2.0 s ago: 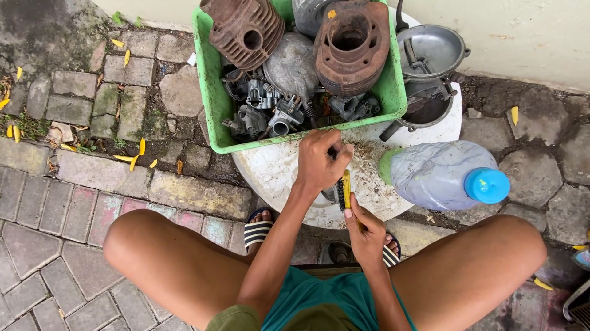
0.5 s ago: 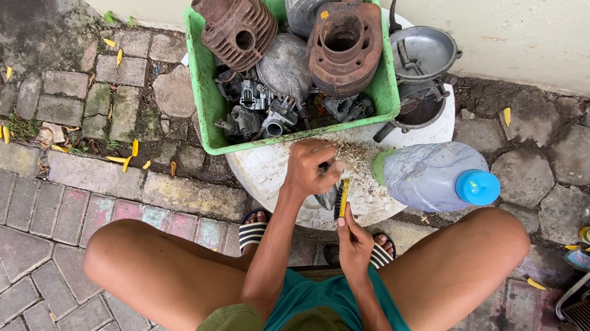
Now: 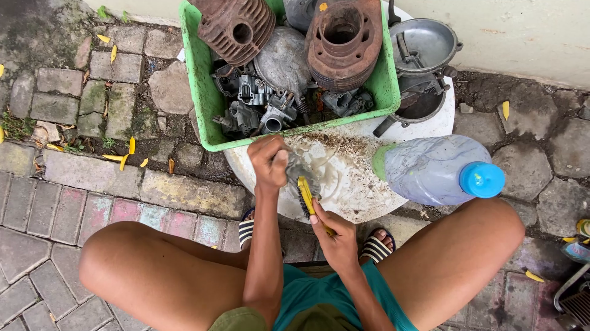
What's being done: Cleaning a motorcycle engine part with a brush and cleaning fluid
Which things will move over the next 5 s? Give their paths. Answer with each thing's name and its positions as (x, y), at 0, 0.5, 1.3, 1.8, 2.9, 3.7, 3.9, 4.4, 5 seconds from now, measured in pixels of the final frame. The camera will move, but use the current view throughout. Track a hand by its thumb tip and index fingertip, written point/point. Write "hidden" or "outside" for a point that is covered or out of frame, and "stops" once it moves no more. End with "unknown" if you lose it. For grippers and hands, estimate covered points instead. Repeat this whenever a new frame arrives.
round gray metal engine cover: (295, 171) (318, 183) (307, 187) (304, 194) (294, 188) (308, 172) (310, 170) stops
yellow wire brush: (311, 204) (333, 209) (330, 197) (330, 200) (318, 192) (322, 192) (321, 189) (333, 178) (391, 254)
left hand: (282, 152)/(286, 159) (324, 172)/(324, 173) (293, 171)/(297, 172) (288, 204)/(292, 192) (285, 199)/(286, 192) (277, 160)/(286, 161) (285, 162)/(281, 158) (286, 158)/(278, 166) (299, 160)/(292, 160)
right hand: (312, 220)/(315, 201) (332, 223)/(341, 206) (334, 211)/(333, 195) (332, 216)/(335, 196) (321, 207)/(316, 193) (332, 212)/(320, 196) (330, 206)/(318, 191) (339, 199)/(332, 182) (357, 235)/(374, 222)

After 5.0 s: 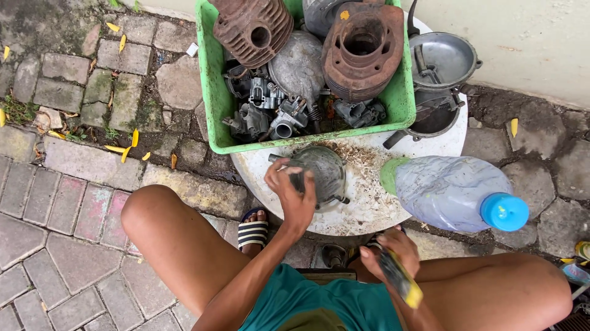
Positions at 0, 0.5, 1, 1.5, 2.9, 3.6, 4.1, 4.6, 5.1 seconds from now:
yellow wire brush: (396, 274) (494, 164) (384, 180) (391, 185) (508, 221) (337, 213) (322, 199) (321, 193) (327, 181)
plastic bottle with blue cap: (449, 191) (442, 194) (369, 196) (424, 215) (443, 187) (432, 176) stops
left hand: (308, 172)/(301, 170) (417, 215)/(417, 168) (368, 196)/(364, 201) (393, 202)/(407, 207) (411, 197)/(419, 165) (321, 210)/(298, 177) (312, 210)/(293, 155) (295, 199)/(293, 161) (293, 194)/(293, 161)
right hand: (362, 251)/(381, 240) (432, 203)/(454, 180) (372, 195)/(372, 163) (384, 202)/(391, 178) (430, 183)/(446, 167) (341, 233)/(338, 208) (323, 213)/(312, 196) (326, 208)/(314, 187) (332, 196)/(322, 171)

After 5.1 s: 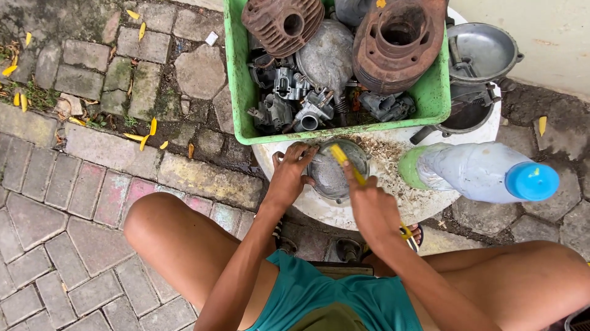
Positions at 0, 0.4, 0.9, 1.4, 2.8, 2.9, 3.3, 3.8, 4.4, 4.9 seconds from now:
round gray metal engine cover: (337, 168) (340, 168) (343, 166) (342, 177) (354, 178) (357, 178) (353, 175) (347, 176) (344, 177) (341, 176)
yellow wire brush: (355, 174) (348, 197) (361, 181) (358, 204) (377, 213) (362, 222) (371, 201) (377, 190) (365, 175) (354, 174)
left hand: (316, 186)/(317, 153) (315, 186)/(317, 152) (320, 183)/(317, 155) (313, 191)/(310, 166) (341, 206)/(324, 183) (341, 205)/(326, 183) (339, 210)/(326, 187) (332, 214)/(319, 191) (334, 213)/(320, 193) (332, 213)/(319, 199)
right hand: (359, 189)/(350, 164) (359, 214)/(344, 192) (367, 198)/(356, 174) (353, 213)/(351, 192) (366, 224)/(377, 204) (356, 232)/(359, 213) (366, 213)/(363, 196) (378, 203)/(374, 184) (365, 187)/(356, 173) (359, 186)/(343, 170)

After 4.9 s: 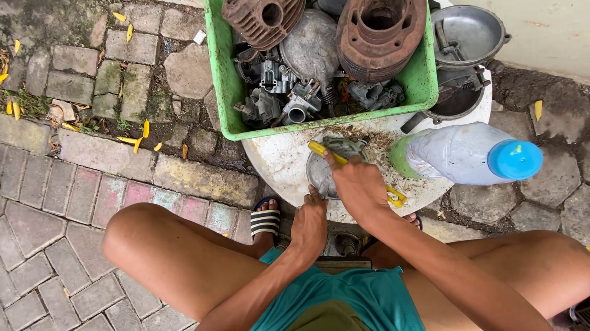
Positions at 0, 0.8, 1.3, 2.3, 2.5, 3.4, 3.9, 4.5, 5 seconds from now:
yellow wire brush: (342, 163) (344, 162) (357, 173) (348, 202) (356, 192) (370, 187) (371, 169) (372, 171) (360, 161)
left hand: (324, 205)/(311, 191) (324, 205)/(311, 194) (324, 209)/(311, 197) (307, 215)/(315, 216) (321, 201)/(311, 194) (337, 184)/(328, 148) (335, 184)/(326, 149) (334, 184)/(320, 162) (337, 183)/(319, 162)
right hand: (347, 175)/(331, 159) (346, 174)/(336, 162) (354, 185)/(350, 177) (349, 211)/(350, 188) (350, 213)/(354, 188) (362, 203)/(371, 177) (370, 187)/(368, 166) (376, 190)/(369, 166) (361, 183)/(357, 161)

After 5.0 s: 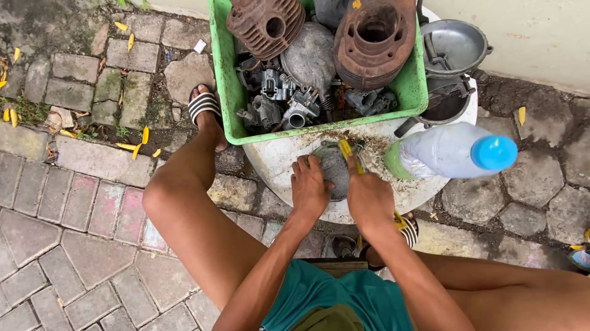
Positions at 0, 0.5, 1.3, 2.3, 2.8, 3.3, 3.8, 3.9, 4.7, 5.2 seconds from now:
round gray metal engine cover: (335, 171) (336, 173) (336, 179) (341, 175) (339, 175) (337, 180) (338, 180) (340, 179) (324, 164) (324, 162)
yellow wire brush: (357, 165) (356, 159) (349, 171) (332, 186) (336, 183) (350, 172) (363, 177) (350, 199) (351, 193) (354, 173)
left hand: (334, 187)/(317, 168) (334, 189)/(319, 172) (336, 191)/(309, 179) (315, 207)/(312, 215) (322, 209)/(313, 213) (322, 206)/(313, 215) (326, 205)/(311, 216) (328, 204)/(310, 218) (290, 176)/(289, 174) (339, 179)/(316, 146)
right hand: (357, 187)/(353, 166) (362, 177)/(352, 161) (353, 179)/(341, 171) (338, 190)/(317, 181) (342, 192)/(324, 183) (355, 188)/(340, 169) (368, 193)/(352, 170) (356, 216)/(336, 187) (352, 211)/(353, 186) (355, 190)/(356, 168)

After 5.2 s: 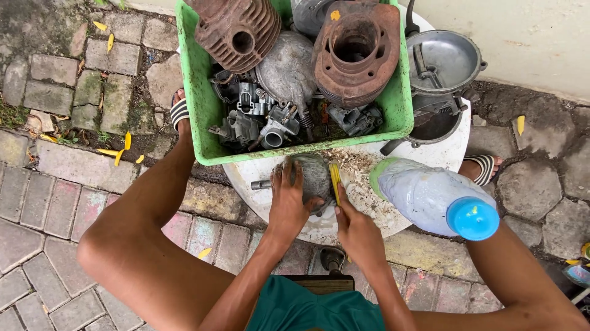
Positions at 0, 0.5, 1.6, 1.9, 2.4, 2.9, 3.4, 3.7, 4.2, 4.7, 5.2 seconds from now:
round gray metal engine cover: (307, 182) (307, 183) (304, 190) (301, 189) (301, 190) (298, 191) (297, 187) (298, 190) stops
yellow wire brush: (338, 195) (333, 190) (338, 199) (337, 196) (335, 196) (318, 184) (310, 177) (319, 207) (300, 217) (290, 202) (317, 194)
left hand: (322, 200)/(298, 164) (316, 203)/(300, 164) (299, 217)/(287, 173) (302, 216)/(279, 173) (301, 216)/(280, 177) (276, 208)/(282, 174) (270, 207)/(279, 170) (257, 205)/(271, 193) (277, 191)/(271, 181) (257, 190)/(272, 177) (265, 192)/(273, 179)
right hand: (339, 214)/(341, 189) (332, 210)/(334, 184) (338, 216)/(332, 194) (342, 211)/(336, 194) (339, 211)/(334, 198) (321, 200)/(313, 177) (315, 197)/(303, 166) (318, 233)/(319, 199) (292, 235)/(298, 203) (284, 221)/(289, 188) (315, 215)/(320, 184)

